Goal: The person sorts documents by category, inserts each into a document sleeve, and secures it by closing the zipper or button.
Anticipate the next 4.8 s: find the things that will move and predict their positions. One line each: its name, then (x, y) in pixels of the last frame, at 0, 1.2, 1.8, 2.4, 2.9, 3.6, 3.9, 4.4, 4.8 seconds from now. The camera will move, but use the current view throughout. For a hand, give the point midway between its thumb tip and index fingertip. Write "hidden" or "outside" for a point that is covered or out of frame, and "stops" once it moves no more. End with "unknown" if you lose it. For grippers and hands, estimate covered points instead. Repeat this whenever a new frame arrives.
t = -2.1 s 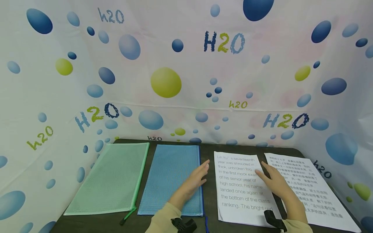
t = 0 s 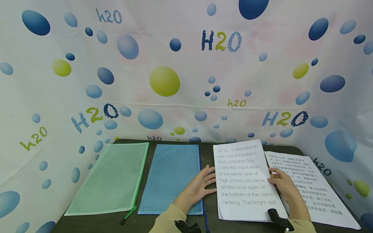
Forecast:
white sheets with English text: (244, 181) (250, 175) (248, 176) (244, 176) (242, 177) (236, 181) (235, 182) (234, 179) (233, 178)
left hand: (211, 167) (199, 177) (199, 178) (199, 182) (199, 182) (198, 176) stops
right hand: (269, 175) (275, 172) (273, 172) (269, 172) (267, 172) (260, 171) (257, 171) (256, 169) (254, 169)

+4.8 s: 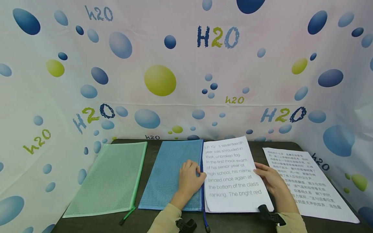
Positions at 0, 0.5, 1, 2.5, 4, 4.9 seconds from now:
white sheets with English text: (232, 175) (232, 174) (230, 173) (220, 173) (194, 173) (183, 173)
right hand: (252, 166) (253, 167) (250, 166) (240, 165) (218, 167) (206, 166)

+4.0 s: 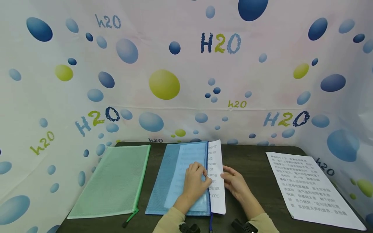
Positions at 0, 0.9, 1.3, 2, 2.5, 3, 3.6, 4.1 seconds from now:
white sheets with English text: (197, 176) (185, 176) (183, 177) (182, 177) (182, 177) (178, 175) stops
left hand: (206, 178) (205, 176) (206, 176) (206, 176) (205, 175) (199, 173) stops
right hand: (221, 171) (209, 169) (209, 169) (208, 169) (209, 169) (214, 168) (214, 175) (212, 187)

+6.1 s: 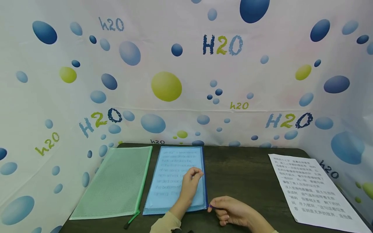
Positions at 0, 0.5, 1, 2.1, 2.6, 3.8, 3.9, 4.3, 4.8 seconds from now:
left hand: (202, 173) (195, 184) (197, 203) (199, 206) stops
right hand: (210, 207) (211, 206) (210, 206) (210, 206) (209, 205) (209, 198) (209, 198) (208, 193) (208, 187)

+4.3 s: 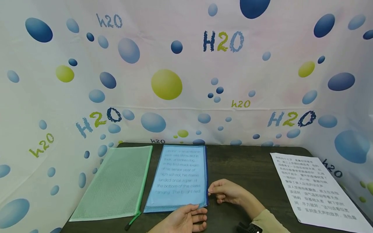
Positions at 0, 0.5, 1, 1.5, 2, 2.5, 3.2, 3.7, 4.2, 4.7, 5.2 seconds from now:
right hand: (210, 193) (209, 188) (208, 184) (208, 180) (208, 176) (207, 174) (207, 170) (207, 167) (206, 164) (208, 158) (208, 154)

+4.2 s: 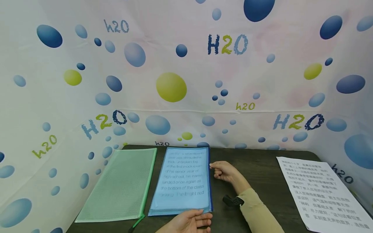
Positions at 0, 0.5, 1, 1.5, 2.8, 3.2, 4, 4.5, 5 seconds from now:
left hand: (207, 215) (207, 216) (207, 216) (207, 216) (207, 216) (206, 215) (204, 214) (196, 204) (170, 179)
right hand: (210, 167) (212, 161) (212, 156) (213, 152) (216, 143) (214, 143) (217, 145) (228, 151) (256, 156)

